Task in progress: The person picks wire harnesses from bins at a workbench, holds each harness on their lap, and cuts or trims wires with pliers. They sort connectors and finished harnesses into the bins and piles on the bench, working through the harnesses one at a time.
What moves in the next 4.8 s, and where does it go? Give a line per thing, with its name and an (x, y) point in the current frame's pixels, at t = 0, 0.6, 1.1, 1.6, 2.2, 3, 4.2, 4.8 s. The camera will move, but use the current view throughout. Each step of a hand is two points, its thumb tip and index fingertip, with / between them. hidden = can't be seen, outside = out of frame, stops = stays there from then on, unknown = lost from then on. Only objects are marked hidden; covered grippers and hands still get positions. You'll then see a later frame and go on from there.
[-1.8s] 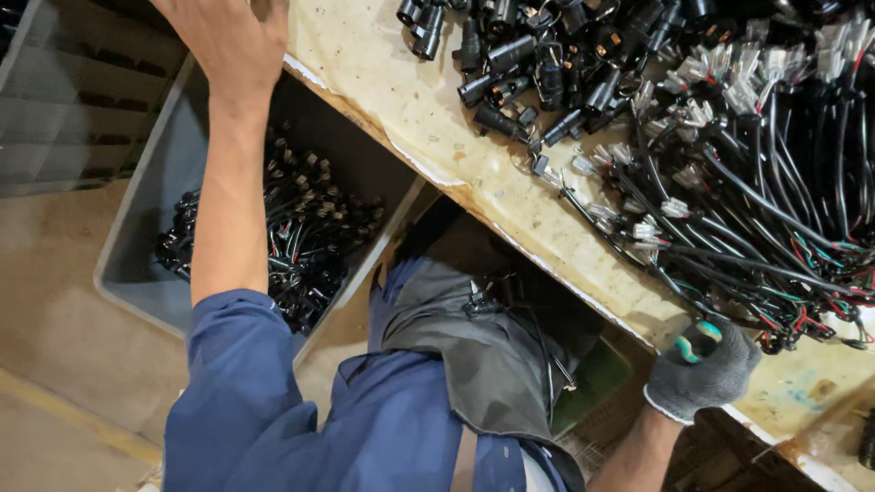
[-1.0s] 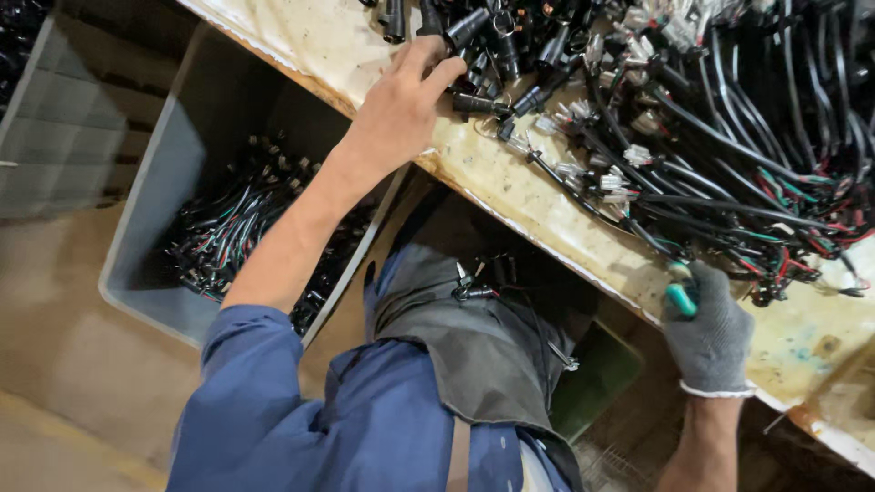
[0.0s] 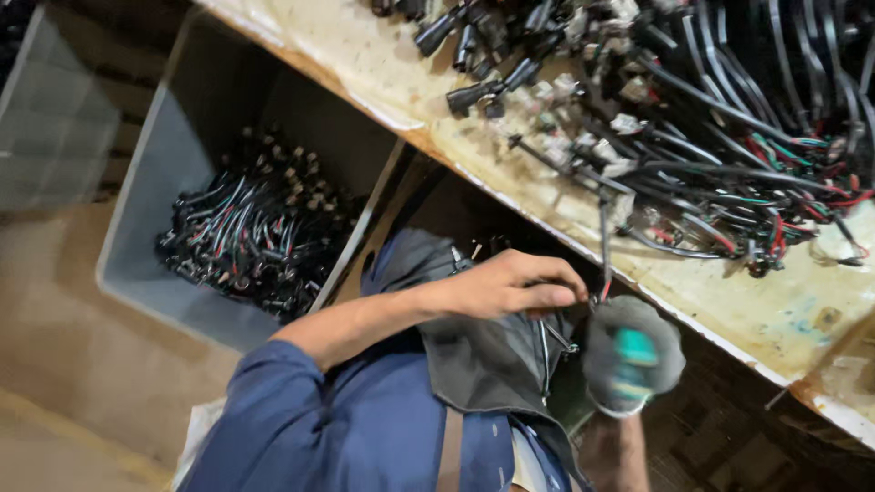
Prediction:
teal-handled pliers: (632, 358) (773, 368) (697, 294) (732, 335) (632, 183) (627, 190) (797, 200) (655, 219)
black lock cylinder: (558, 291) (565, 286) (554, 281) (561, 285) (592, 360) hidden hidden hidden
black wire harness: (606, 243) (604, 230) (599, 218) (604, 230) (646, 286) hidden hidden hidden
black lock cylinder: (468, 97) (468, 97) (468, 97) (468, 97) (468, 97) (492, 76) (556, 248) (554, 230)
black wire harness: hidden hidden hidden hidden hidden hidden (719, 141) (610, 141)
left hand: (564, 298)/(572, 300) (577, 299)/(590, 288) (572, 290)/(585, 271) (575, 293)/(587, 278) (593, 381)/(641, 325) (494, 94)/(503, 63) (571, 269)/(577, 244) (570, 255)/(578, 236)
right hand: (595, 311)/(594, 309) (659, 305)/(679, 304) (643, 275)/(631, 290) (669, 294)/(660, 304) (624, 187)/(652, 165) (640, 196)/(646, 181) (797, 194)/(818, 186) (620, 226)/(646, 209)

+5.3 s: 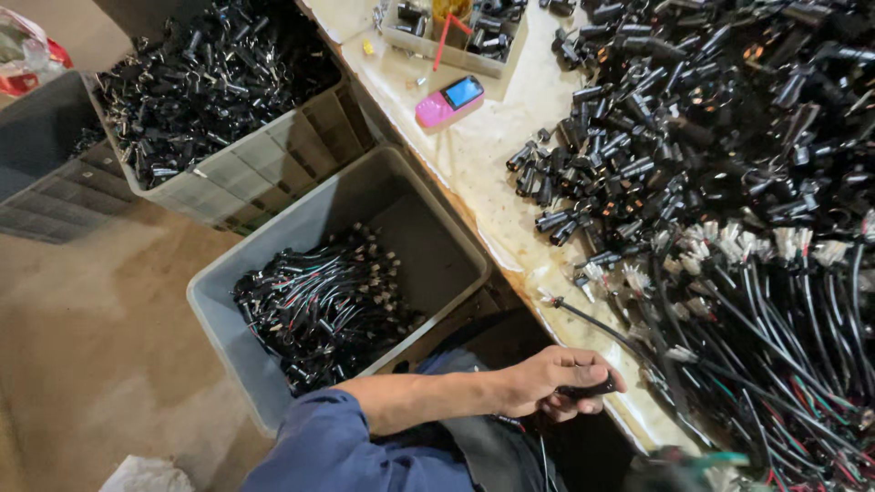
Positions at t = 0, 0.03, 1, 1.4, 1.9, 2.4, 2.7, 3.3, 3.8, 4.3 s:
teal-handled pliers: (711, 467) (691, 462) outside outside (849, 431) (672, 475) (691, 491) (610, 464) (636, 487) (599, 483)
black lock cylinder: (588, 387) (589, 388) (594, 442) (571, 467) hidden hidden hidden hidden hidden hidden
black wire harness: (659, 362) (657, 366) (572, 379) (523, 389) hidden hidden hidden hidden hidden hidden
black lock cylinder: hidden hidden hidden hidden hidden hidden (537, 233) (559, 392) (533, 404) (519, 403)
black wire harness: hidden hidden hidden hidden (760, 352) (677, 368) (680, 365) (668, 365) (701, 378) (628, 369)
left hand: (602, 384)/(616, 399) (604, 386)/(617, 400) (607, 465)/(618, 454) (562, 488)/(600, 458) (570, 320)/(571, 295) (575, 242)/(576, 219) (573, 240)/(566, 220) (564, 373)/(566, 390) (535, 405)/(549, 405) (529, 417)/(538, 407)
right hand: (639, 423)/(658, 420) (640, 422)/(658, 420) (612, 381)/(617, 371) (660, 484)/(666, 463) (855, 460)/outside (672, 480)/(701, 478) (680, 476)/(706, 480) (632, 486)/(646, 470) (628, 477)/(644, 465) (601, 486)/(611, 475)

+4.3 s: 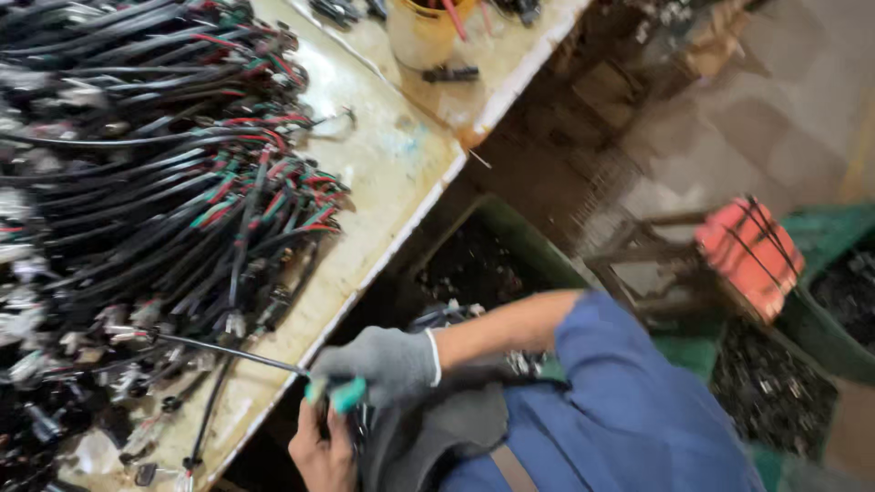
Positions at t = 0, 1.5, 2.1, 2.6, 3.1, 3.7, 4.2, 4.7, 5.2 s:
teal-handled pliers: (338, 392) (336, 291) (388, 408) (390, 407) (435, 283) (277, 332) (326, 329) (362, 264) (379, 332)
black lock cylinder: hidden outside (343, 395) (339, 401) (353, 407) (358, 408) hidden hidden hidden
black wire harness: hidden (243, 295) (254, 354) (260, 342) (270, 354) (407, 364) hidden hidden hidden
black lock cylinder: hidden hidden hidden hidden hidden hidden hidden (269, 399) (320, 420)
black wire harness: (216, 387) (216, 387) (216, 387) (216, 387) (216, 387) (216, 387) (246, 306) (248, 336) (250, 370)
left hand: (332, 402)/(323, 387) (115, 412)/(75, 418) (346, 384)/(358, 369) (347, 394)/(349, 373) (342, 413)/(352, 386) (385, 420)/(371, 400) (92, 411)/(75, 420) (288, 412)/(277, 387) (336, 407)/(316, 391)
right hand: (339, 391)/(328, 379) (344, 286)/(329, 266) (374, 403)/(352, 390) (368, 391)/(351, 389) (376, 342)/(371, 332) (272, 308)/(250, 317) (349, 311)/(321, 306) (345, 289)/(330, 272) (351, 384)/(348, 361)

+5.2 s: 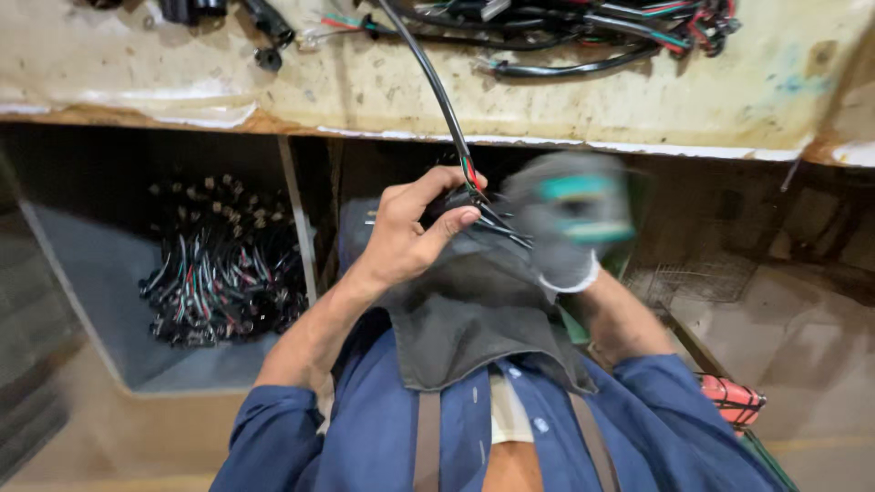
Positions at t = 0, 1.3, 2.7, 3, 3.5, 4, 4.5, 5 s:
teal-handled pliers: (581, 208) (540, 58) (544, 106) (512, 241) (499, 258) (660, 236) (602, 141) (524, 96)
black wire harness: (435, 85) (514, 272) hidden hidden hidden hidden hidden hidden
black lock cylinder: hidden hidden (409, 180) (465, 201) (451, 225) (462, 247) (461, 237) (420, 227)
black wire harness: hidden hidden (456, 44) (425, 98) (374, 186) (377, 239) (372, 216) (495, 235)
left hand: (478, 213)/(477, 181) (456, 239)/(481, 202) (401, 188)/(416, 173) (477, 204)/(489, 186) (477, 228)/(488, 210) (478, 262)/(485, 235) (486, 247)/(479, 222) (426, 247)/(417, 228)
right hand: (505, 211)/(520, 191) (588, 51)/(577, 21) (556, 104)/(570, 57) (502, 212)/(511, 195) (500, 255)/(508, 225) (544, 224)/(539, 205) (505, 186)/(502, 172) (380, 55)/outside

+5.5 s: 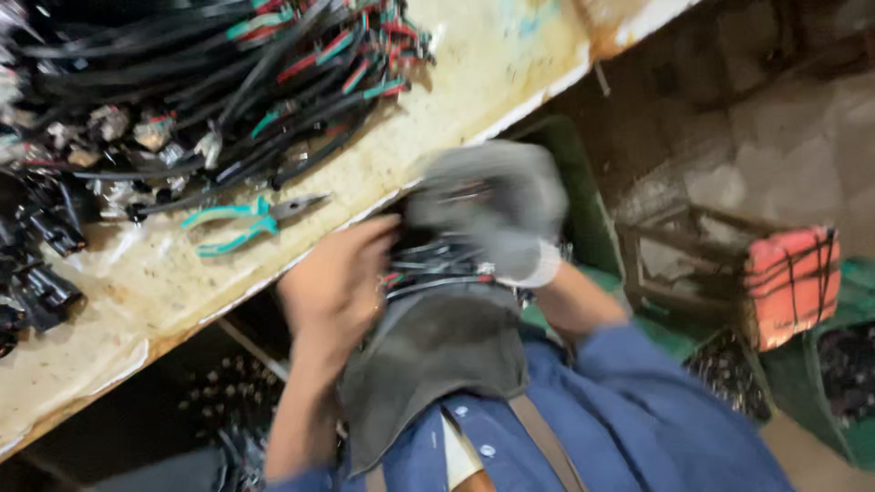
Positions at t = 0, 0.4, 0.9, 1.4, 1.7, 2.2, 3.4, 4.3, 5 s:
teal-handled pliers: (254, 223) (254, 223) (254, 223) (254, 223) (254, 223) (254, 223) (329, 236) (337, 217) (381, 258)
black lock cylinder: hidden outside (367, 213) (337, 285) (330, 287) (305, 290) (186, 293) (301, 291) (341, 289)
black wire harness: hidden hidden hidden hidden hidden hidden (196, 199) (232, 178) (238, 251)
left hand: (383, 244)/(387, 221) outside (398, 217)/(380, 182) (359, 281)/(324, 243) (353, 286)/(321, 248) (307, 288)/(316, 258) (193, 269)/(182, 260) (309, 296)/(311, 264) (348, 278)/(354, 263)
right hand: (455, 189)/(451, 149) (570, 230)/(578, 207) (471, 215)/(475, 179) (343, 273)/(335, 262) (333, 273)/(333, 266) (314, 286)/(301, 284) (323, 195)/(283, 176) (351, 202)/(336, 193) (363, 296)/(355, 272)

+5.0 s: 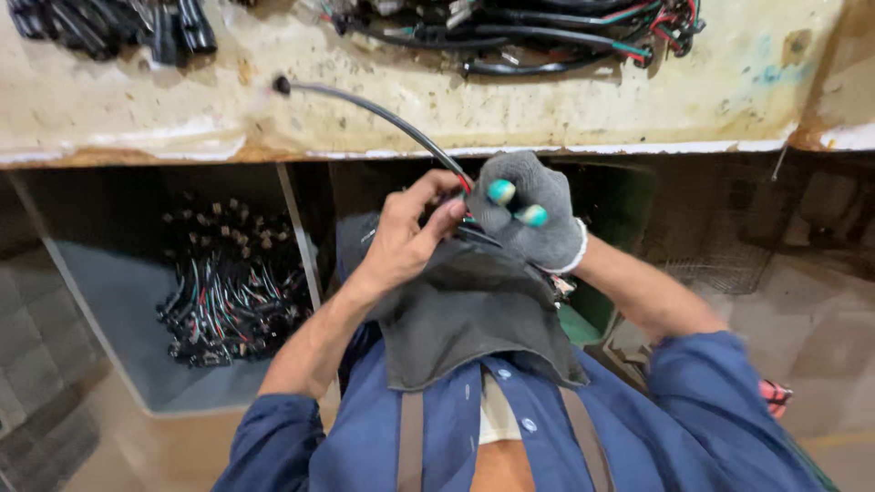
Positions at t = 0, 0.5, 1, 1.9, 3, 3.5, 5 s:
teal-handled pliers: (515, 204) (630, 180) outside (558, 98) (506, 210) (494, 195) (573, 132)
black lock cylinder: (444, 208) (451, 233) (419, 234) hidden hidden hidden hidden
black wire harness: (383, 113) (379, 170) (502, 230) hidden hidden hidden hidden
black lock cylinder: hidden hidden hidden outside (457, 188) (445, 194) hidden
black wire harness: hidden hidden hidden (462, 43) (411, 137) (389, 199) hidden
black wire harness: hidden hidden hidden hidden (482, 48) (482, 48) (457, 61)
left hand: (461, 203)/(467, 191) (470, 238)/(474, 192) (435, 253)/(429, 233) outside (467, 179)/(487, 168) (470, 185)/(476, 182) (233, 43)/outside
right hand: (473, 227)/(478, 201) (512, 186)/(508, 160) outside (573, 102)/(588, 78) (489, 202)/(493, 172) (482, 183)/(477, 170) (574, 128)/(575, 93)

